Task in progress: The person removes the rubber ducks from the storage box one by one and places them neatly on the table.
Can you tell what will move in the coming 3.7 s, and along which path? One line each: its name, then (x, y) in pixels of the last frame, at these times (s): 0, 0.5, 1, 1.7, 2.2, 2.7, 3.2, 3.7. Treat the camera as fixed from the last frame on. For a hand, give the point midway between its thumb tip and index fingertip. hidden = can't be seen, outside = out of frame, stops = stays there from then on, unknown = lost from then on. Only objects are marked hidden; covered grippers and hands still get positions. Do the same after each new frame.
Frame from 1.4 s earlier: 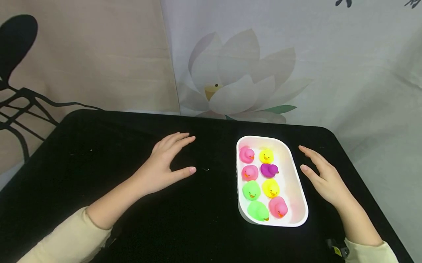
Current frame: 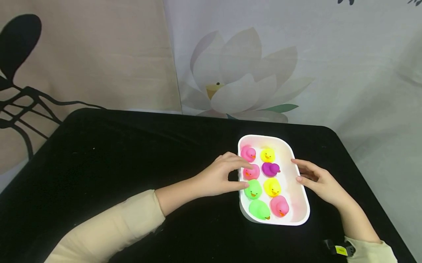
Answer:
green rubber duck: (253, 190) (253, 190) (253, 190) (254, 191) (254, 189) (256, 184) (253, 173) (241, 161)
left hand: (247, 177) (254, 182) (255, 186) (255, 189) (255, 187) (257, 182) (252, 174) (240, 161)

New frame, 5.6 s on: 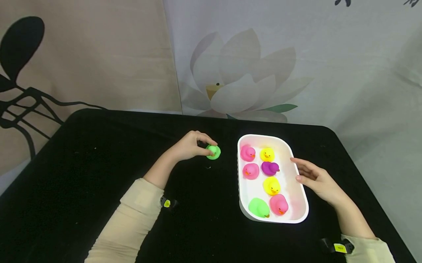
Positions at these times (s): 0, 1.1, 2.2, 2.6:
left hand: (211, 149) (210, 153) (239, 164) (252, 182)

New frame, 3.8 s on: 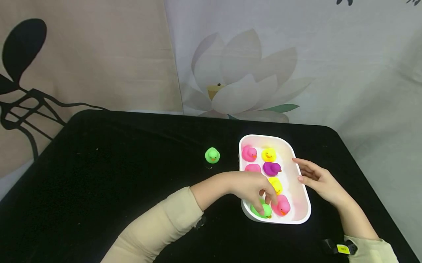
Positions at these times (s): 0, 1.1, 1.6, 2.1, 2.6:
green rubber duck: (261, 209) (262, 207) (264, 200) (260, 188) (247, 175)
left hand: (266, 210) (265, 210) (266, 203) (262, 191) (248, 178)

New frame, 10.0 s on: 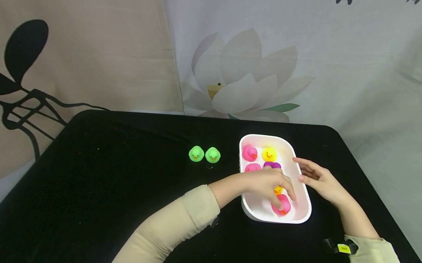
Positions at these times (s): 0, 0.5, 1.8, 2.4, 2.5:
pink rubber duck: (282, 205) (282, 205) (286, 199) (280, 187) (277, 184)
left hand: (286, 205) (283, 207) (286, 200) (280, 187) (277, 184)

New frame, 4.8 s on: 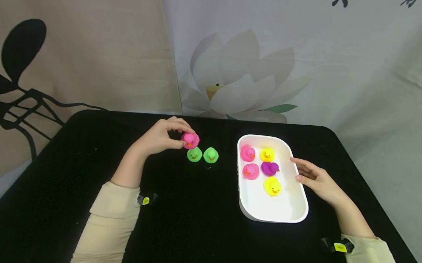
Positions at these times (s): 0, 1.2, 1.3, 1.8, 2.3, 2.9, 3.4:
pink rubber duck: (191, 140) (178, 147) (178, 149) (177, 151) stops
left hand: (186, 139) (174, 145) (173, 146) (173, 148) (173, 150) (173, 150) (179, 145)

